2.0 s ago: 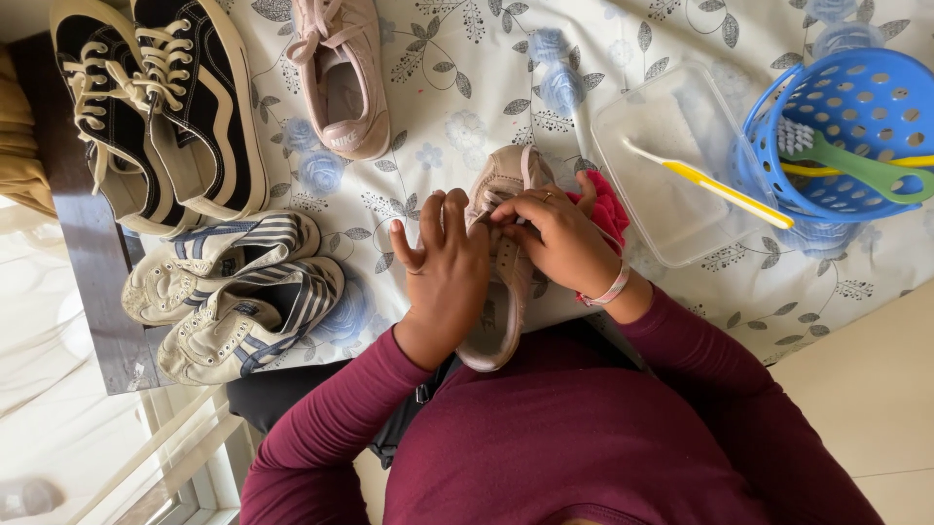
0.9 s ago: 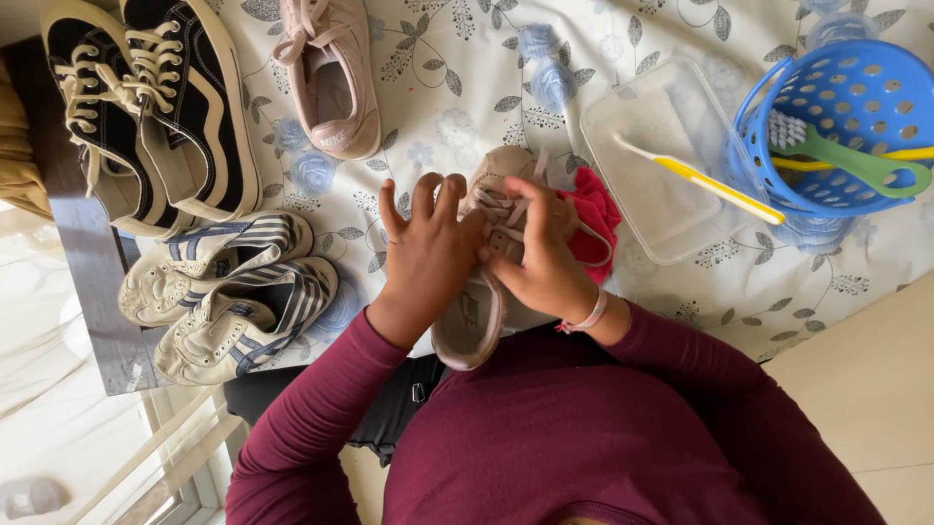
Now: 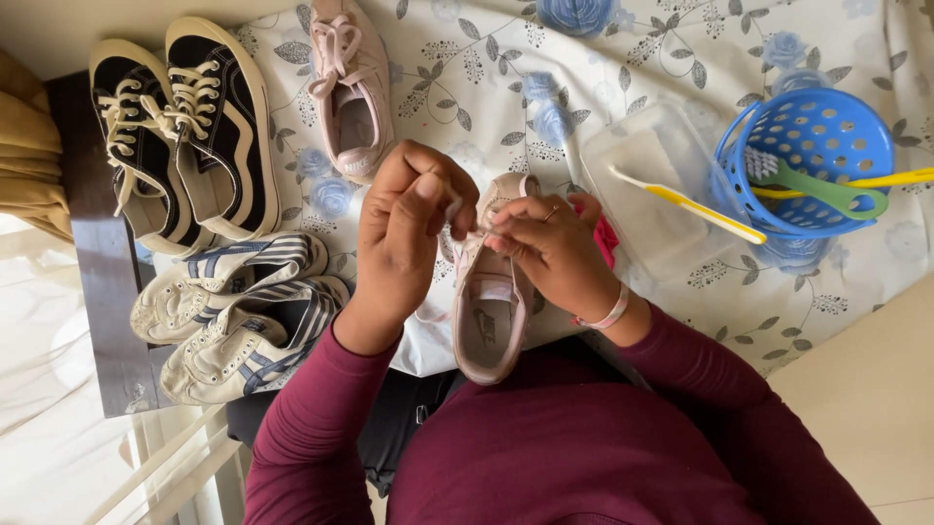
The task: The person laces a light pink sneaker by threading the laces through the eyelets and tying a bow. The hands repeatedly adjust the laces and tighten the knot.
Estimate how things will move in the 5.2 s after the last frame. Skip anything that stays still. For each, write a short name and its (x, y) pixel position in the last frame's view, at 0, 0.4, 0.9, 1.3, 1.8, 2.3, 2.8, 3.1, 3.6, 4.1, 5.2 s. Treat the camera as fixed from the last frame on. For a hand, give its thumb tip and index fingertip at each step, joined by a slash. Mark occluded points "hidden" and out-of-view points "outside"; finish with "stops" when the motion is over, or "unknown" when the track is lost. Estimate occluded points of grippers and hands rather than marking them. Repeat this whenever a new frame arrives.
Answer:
light pink shoelace: (474, 238) (498, 227) (462, 246) (468, 247) (492, 224) (496, 233) (499, 229) (499, 217) (499, 198) (493, 215) (500, 201)
left hand: (435, 179)/(451, 196) (517, 254)/(510, 241) (436, 208)/(471, 215) (488, 251)/(458, 222) (493, 256)/(488, 249) (485, 255)/(471, 256) (502, 263)/(492, 240) (497, 244)/(491, 239) (487, 249)/(484, 250) (485, 242)/(472, 257) (494, 245)/(495, 250)
right hand: (491, 242)/(493, 239) (475, 205)/(457, 213) (477, 221)/(462, 225) (498, 229)/(481, 227) (526, 237)/(509, 228) (529, 246)/(520, 245) (517, 237)/(516, 231) (514, 237)/(516, 236) (517, 234)/(524, 236) (510, 248)/(515, 237) (509, 239)/(523, 234)

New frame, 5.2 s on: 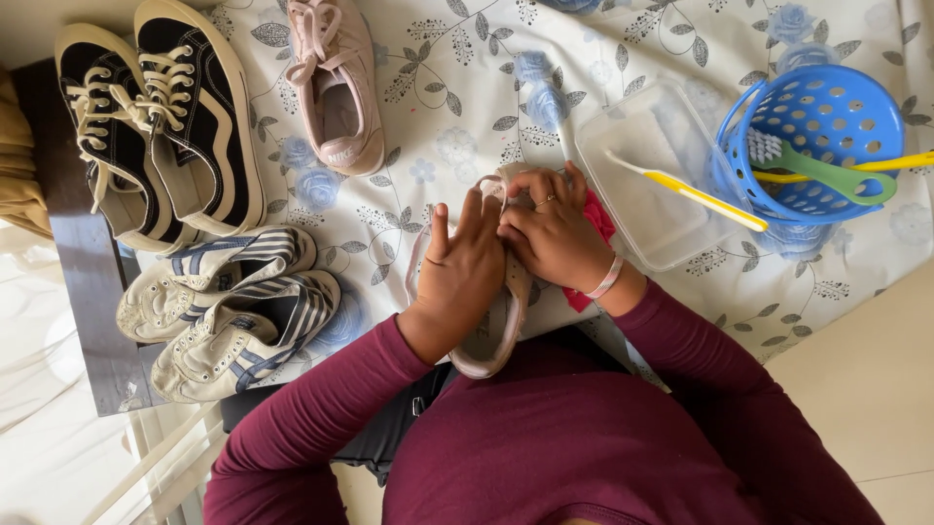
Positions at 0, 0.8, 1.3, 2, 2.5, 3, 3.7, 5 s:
light pink shoelace: (493, 193) (476, 208) (502, 202) (499, 206) (506, 198) (512, 206) (506, 204) (497, 200)
left hand: (487, 239)/(488, 243) (487, 247)/(473, 242) (504, 233)/(491, 239) (494, 236)/(481, 241) (499, 232)/(492, 244) (500, 228)/(487, 229) (506, 248)/(485, 240) (483, 228)/(478, 240)
right hand: (503, 231)/(517, 226) (490, 214)/(513, 208) (515, 228)/(531, 222) (522, 245)/(522, 235) (511, 237)/(521, 229) (530, 226)/(537, 234) (515, 228)/(525, 229) (515, 230)/(522, 221)

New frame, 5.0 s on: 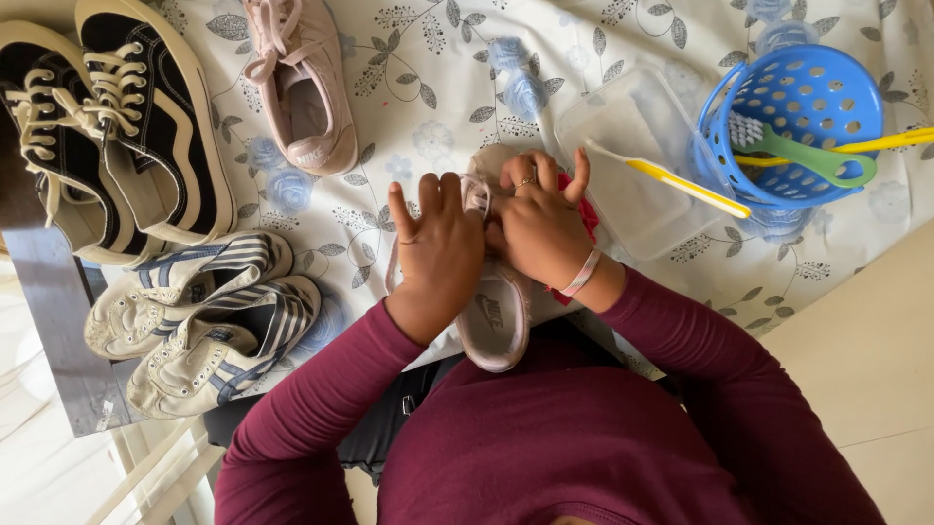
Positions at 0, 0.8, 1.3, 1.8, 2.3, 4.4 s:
light pink shoelace: (477, 197) (475, 207) (460, 228) (447, 248) (419, 219) (501, 182)
left hand: (464, 227)/(459, 239) (471, 231)/(440, 194) (462, 245)/(469, 216) (406, 251)/(429, 241) (466, 232)/(429, 186) (464, 220)/(465, 217)
right hand: (497, 228)/(503, 218) (525, 229)/(508, 230) (481, 242)/(488, 231) (467, 225)/(477, 230) (417, 181)/(427, 209) unknown

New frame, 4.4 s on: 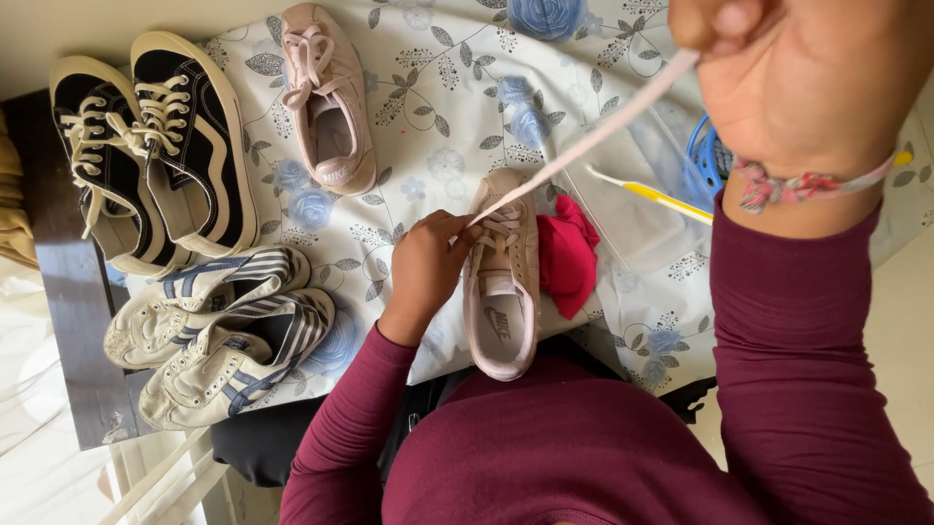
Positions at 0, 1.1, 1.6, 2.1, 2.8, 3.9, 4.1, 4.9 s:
light pink sneaker: (502, 273) (498, 266) (495, 268) (498, 265) (493, 261) (490, 261) (489, 259) (513, 246)
light pink shoelace: (511, 197) (505, 223) (496, 222) (498, 215) (484, 224) (485, 227) (489, 221) (478, 214)
left hand: (477, 230)/(477, 229) (460, 254)/(463, 248) (457, 258)/(456, 254) (463, 241)/(467, 241) (447, 228)/(455, 242) (422, 232)/(425, 248) (468, 249)/(455, 237) (352, 225)/(369, 240)

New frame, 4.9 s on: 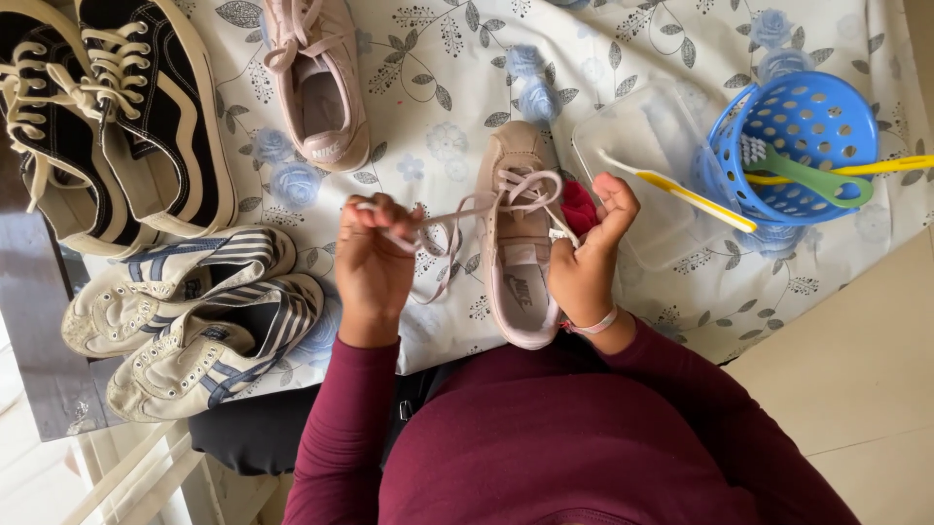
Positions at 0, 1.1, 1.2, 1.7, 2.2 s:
left hand: (348, 211)/(367, 228) (455, 257)/(454, 269) (467, 234)/(457, 222) (481, 221)/(475, 219) (461, 223)/(456, 246)
right hand: (570, 245)/(606, 173) (564, 245)/(554, 178) (563, 244)/(551, 180) (554, 255)/(545, 203) (558, 256)/(554, 201)

